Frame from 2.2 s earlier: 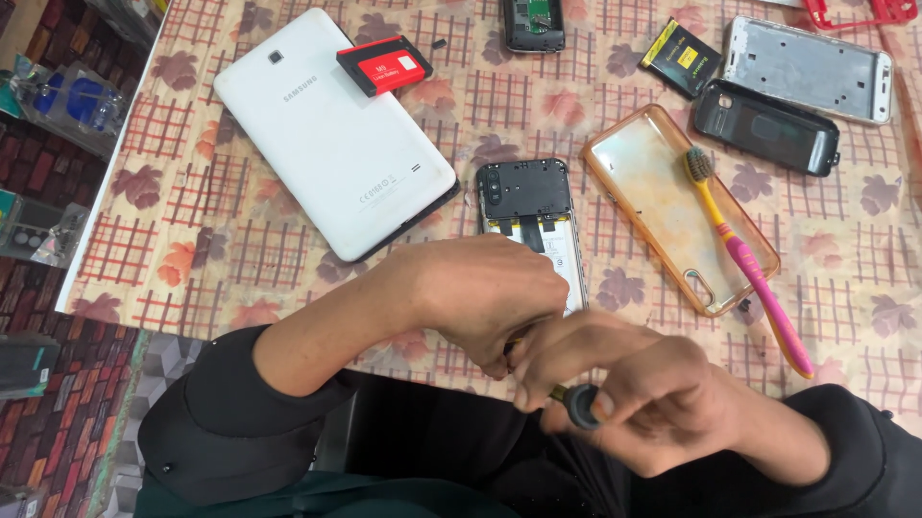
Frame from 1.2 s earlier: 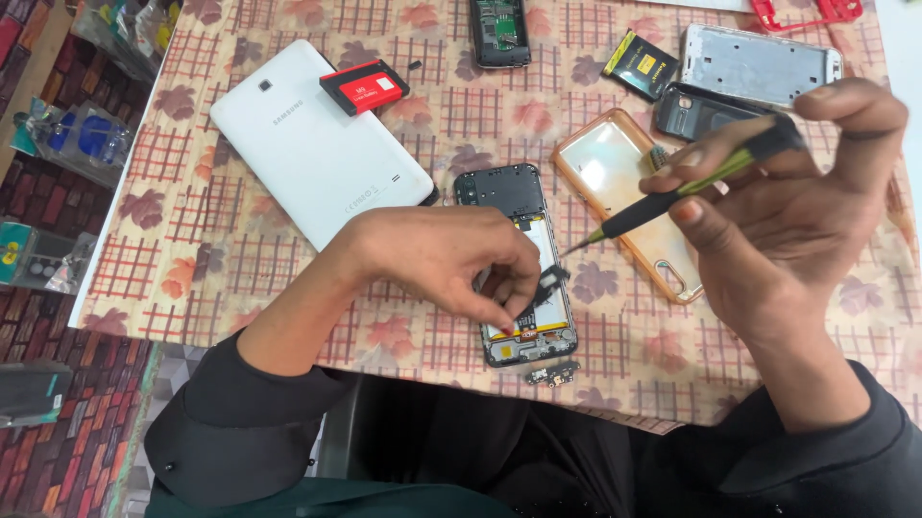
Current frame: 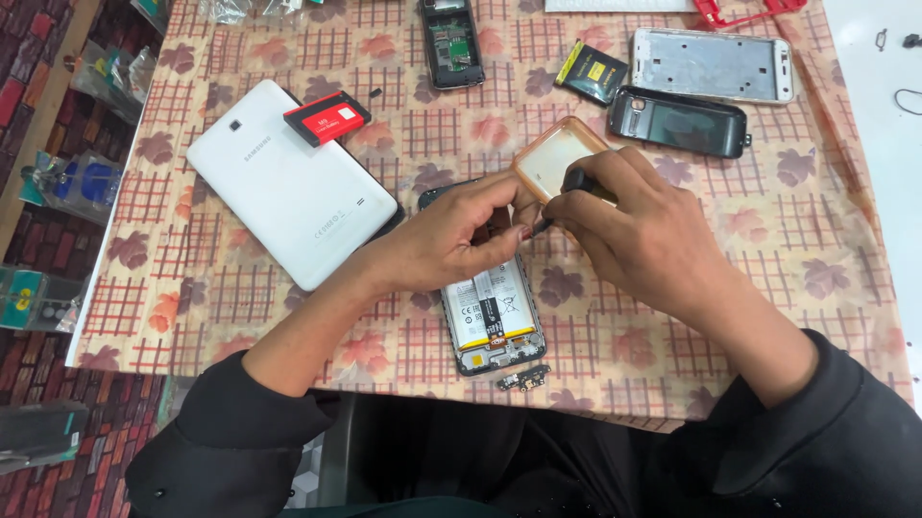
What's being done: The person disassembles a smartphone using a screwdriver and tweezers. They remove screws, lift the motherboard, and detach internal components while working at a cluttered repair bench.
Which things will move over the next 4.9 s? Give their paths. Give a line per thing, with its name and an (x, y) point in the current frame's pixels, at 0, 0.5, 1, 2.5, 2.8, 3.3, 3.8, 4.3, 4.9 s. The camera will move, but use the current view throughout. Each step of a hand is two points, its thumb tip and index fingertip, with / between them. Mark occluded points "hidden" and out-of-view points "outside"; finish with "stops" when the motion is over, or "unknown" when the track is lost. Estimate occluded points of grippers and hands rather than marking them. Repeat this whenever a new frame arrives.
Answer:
black and green precision screwdriver: (588, 184) (546, 238) (558, 216) (617, 229) (584, 220) (598, 220) (595, 227) (616, 216) (609, 240)
black plastic speaker cover: (539, 227) (521, 207) (497, 204) (524, 229) (521, 210) (538, 220) (537, 177) (541, 231) (536, 153)
left hand: (523, 238)/(524, 228) (510, 199)/(503, 186) (504, 172)/(501, 169) (518, 204)/(520, 190) (522, 200)/(517, 191) (533, 221)/(530, 216) (533, 226)/(528, 219) (521, 204)/(517, 194) (522, 198)/(518, 190)
right hand: (572, 227)/(555, 203) (530, 270)/(521, 257) (527, 271)/(507, 222) (586, 208)/(566, 161) (569, 214)/(577, 116) (534, 237)/(542, 190) (580, 205)/(588, 109) (596, 192)/(620, 92) (594, 184)/(612, 103)

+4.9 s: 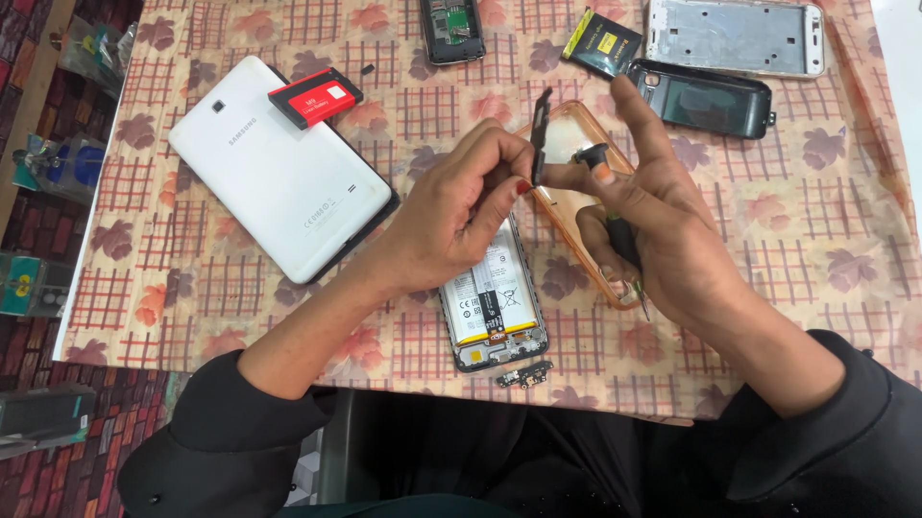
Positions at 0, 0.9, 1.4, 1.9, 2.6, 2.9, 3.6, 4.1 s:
black and green precision screwdriver: (619, 230) (624, 224) (617, 231) (671, 148) (701, 154) (717, 118) (567, 353) (596, 236)
black plastic speaker cover: (540, 137) (559, 131) (525, 137) (516, 166) (505, 199) (501, 207) stops
small charging port circuit board: (524, 376) (524, 376) (524, 376) (524, 376) (524, 376) (524, 376) (531, 299) (537, 241)
yellow and pink toothbrush: (680, 228) (680, 228) (680, 228) (680, 228) (709, 238) (704, 154) (733, 182) (733, 182)
left hand: (525, 186)/(520, 177) (514, 179)/(510, 169) (515, 178)/(512, 169) (540, 187)/(533, 168) (541, 201)/(537, 181) (515, 162)/(497, 148) (486, 122)/(467, 116) (493, 226)/(492, 177)
right hand: (602, 170)/(622, 80) (631, 163)/(639, 62) (610, 172)/(640, 62) (647, 139)/(685, 55) (676, 190)/(692, 76) (677, 156)/(693, 96) (566, 365)/(538, 357) (567, 244)/(563, 221)

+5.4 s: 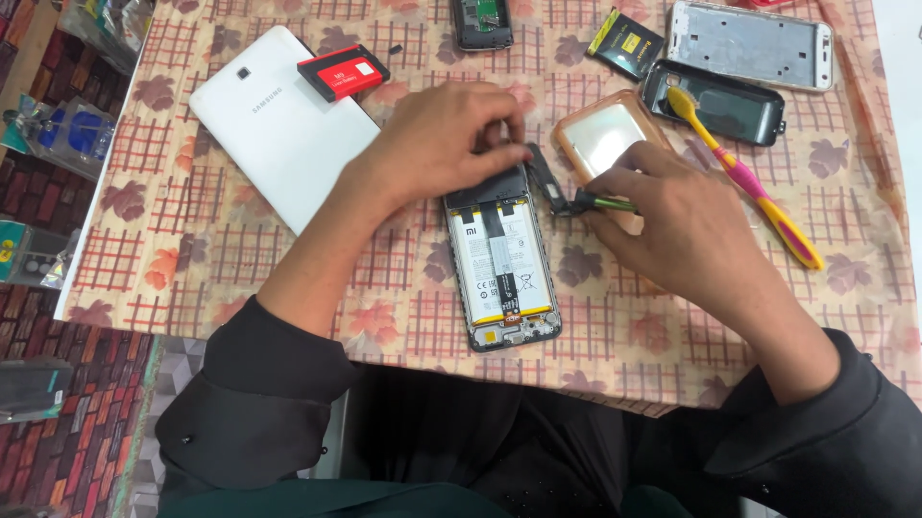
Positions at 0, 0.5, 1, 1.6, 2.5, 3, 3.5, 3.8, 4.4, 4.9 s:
black and green precision screwdriver: (619, 206) (621, 229) (603, 269) (582, 302) (596, 282) (587, 288) (578, 298) (578, 290) (577, 300) (551, 322)
small charging port circuit board: (568, 210) (554, 240) (535, 308) (523, 329) (535, 319) (534, 327) (527, 343) (533, 342) (533, 341) (518, 347)
right hand: (596, 221)/(595, 193) (585, 247)/(579, 227) (569, 305)/(549, 283) (566, 345)/(542, 318) (566, 319)/(550, 306) (556, 326)/(554, 304) (543, 341)/(541, 305) (542, 331)/(538, 298) (563, 352)/(559, 307) (532, 361)/(513, 324)

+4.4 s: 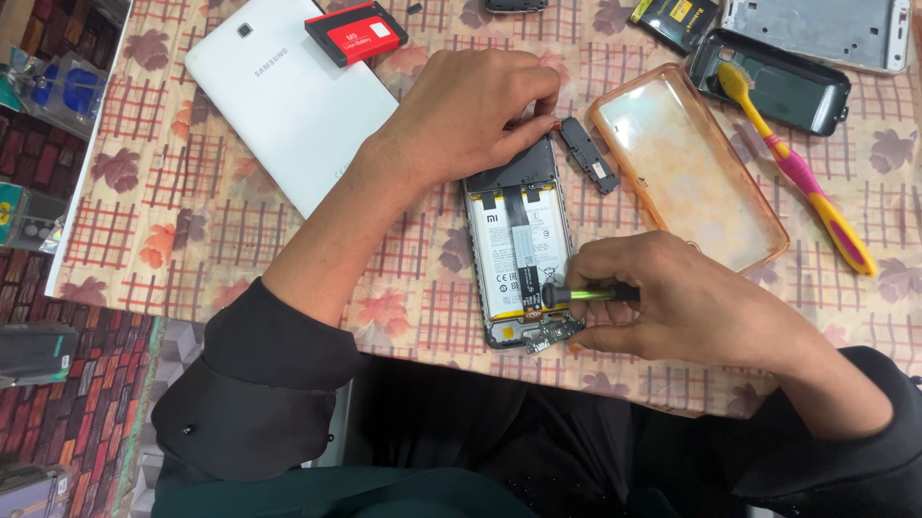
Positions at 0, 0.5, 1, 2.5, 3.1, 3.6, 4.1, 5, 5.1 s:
black and green precision screwdriver: (602, 294) (578, 317) (572, 325) (599, 300) (609, 294) (609, 295) (607, 299) (616, 362) (616, 367)
left hand: (551, 121)/(534, 102) (551, 121)/(536, 99) (554, 119)/(536, 100) (553, 131)/(539, 113) (558, 140)/(543, 121) (529, 255)/(610, 158) (535, 255)/(607, 162) (550, 257)/(606, 162) (549, 257)/(605, 162)
right hand: (585, 347)/(582, 300) (555, 357)/(536, 317) (561, 355)/(537, 322) (572, 344)/(560, 314) (585, 330)/(558, 303) (574, 329)/(566, 297) (580, 336)/(566, 306) (631, 361)/(617, 346) (629, 365)/(625, 354)

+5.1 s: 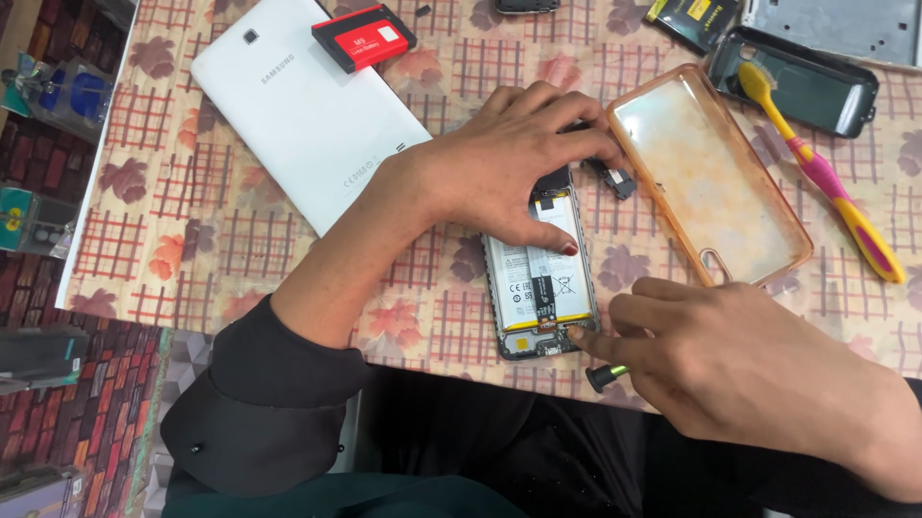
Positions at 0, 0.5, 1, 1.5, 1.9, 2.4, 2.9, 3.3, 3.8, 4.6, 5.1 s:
black and green precision screwdriver: (625, 368) (637, 373) (636, 361) (626, 306) (670, 223) (664, 237) (657, 246) (655, 249) (630, 272) stops
left hand: (557, 258)/(613, 162) (559, 259)/(612, 156) (559, 259)/(610, 160) (574, 231)/(590, 178) (592, 302)/(587, 285) (573, 340)/(582, 319) (555, 348)/(571, 325) (562, 355)/(566, 337) (572, 348)/(576, 340) (590, 348)/(574, 335) (585, 347)/(577, 332)
right hand: (639, 367)/(635, 355) (639, 382)/(586, 357) (643, 371)/(617, 352) (622, 310)/(591, 296) (650, 226)/(640, 192) (640, 233)/(641, 203) (639, 243)/(638, 212) (641, 248)/(636, 218) (623, 275)/(615, 242) stops

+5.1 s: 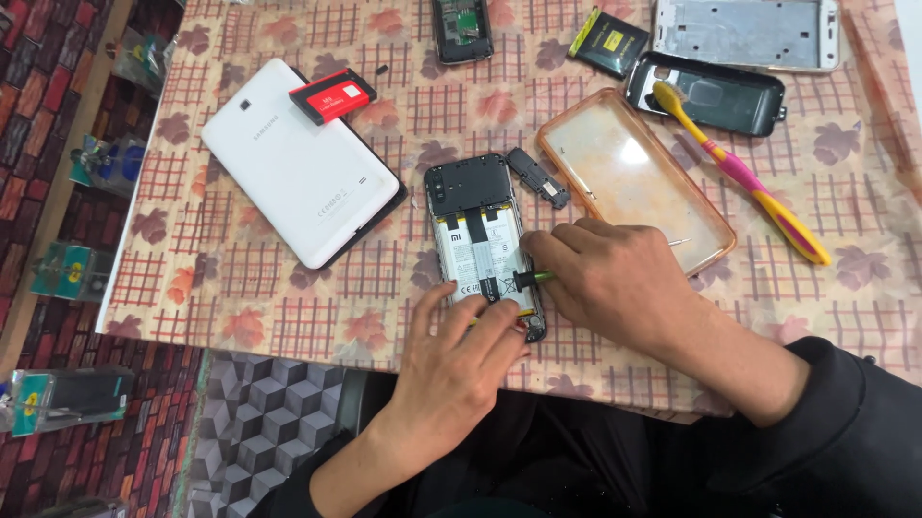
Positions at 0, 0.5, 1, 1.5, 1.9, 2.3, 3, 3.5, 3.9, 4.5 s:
black and green precision screwdriver: (552, 275) (567, 256) (629, 195) (614, 203) (584, 218) (591, 213) (566, 325) (553, 345) (539, 355) (537, 331)
black plastic speaker cover: (537, 177) (537, 177) (537, 177) (537, 177) (527, 177) (532, 180) (478, 338) (483, 355) (473, 357) (479, 347)
left hand: (518, 350)/(510, 336) (521, 356)/(498, 348) (520, 359)/(539, 277) (486, 208)/(492, 142) (513, 174)/(505, 139) (522, 181)/(522, 160) (538, 247)/(552, 226) (531, 264)/(549, 231) (530, 261)/(554, 229) (531, 262)/(565, 221)
right hand: (549, 280)/(538, 248) (554, 268)/(548, 233) (616, 196)/(610, 171) (596, 214)/(584, 186) (564, 231)/(554, 182) (573, 215)/(573, 188) (526, 343)/(522, 329) (553, 366)/(519, 353) (534, 370)/(515, 349) (527, 364)/(492, 328)

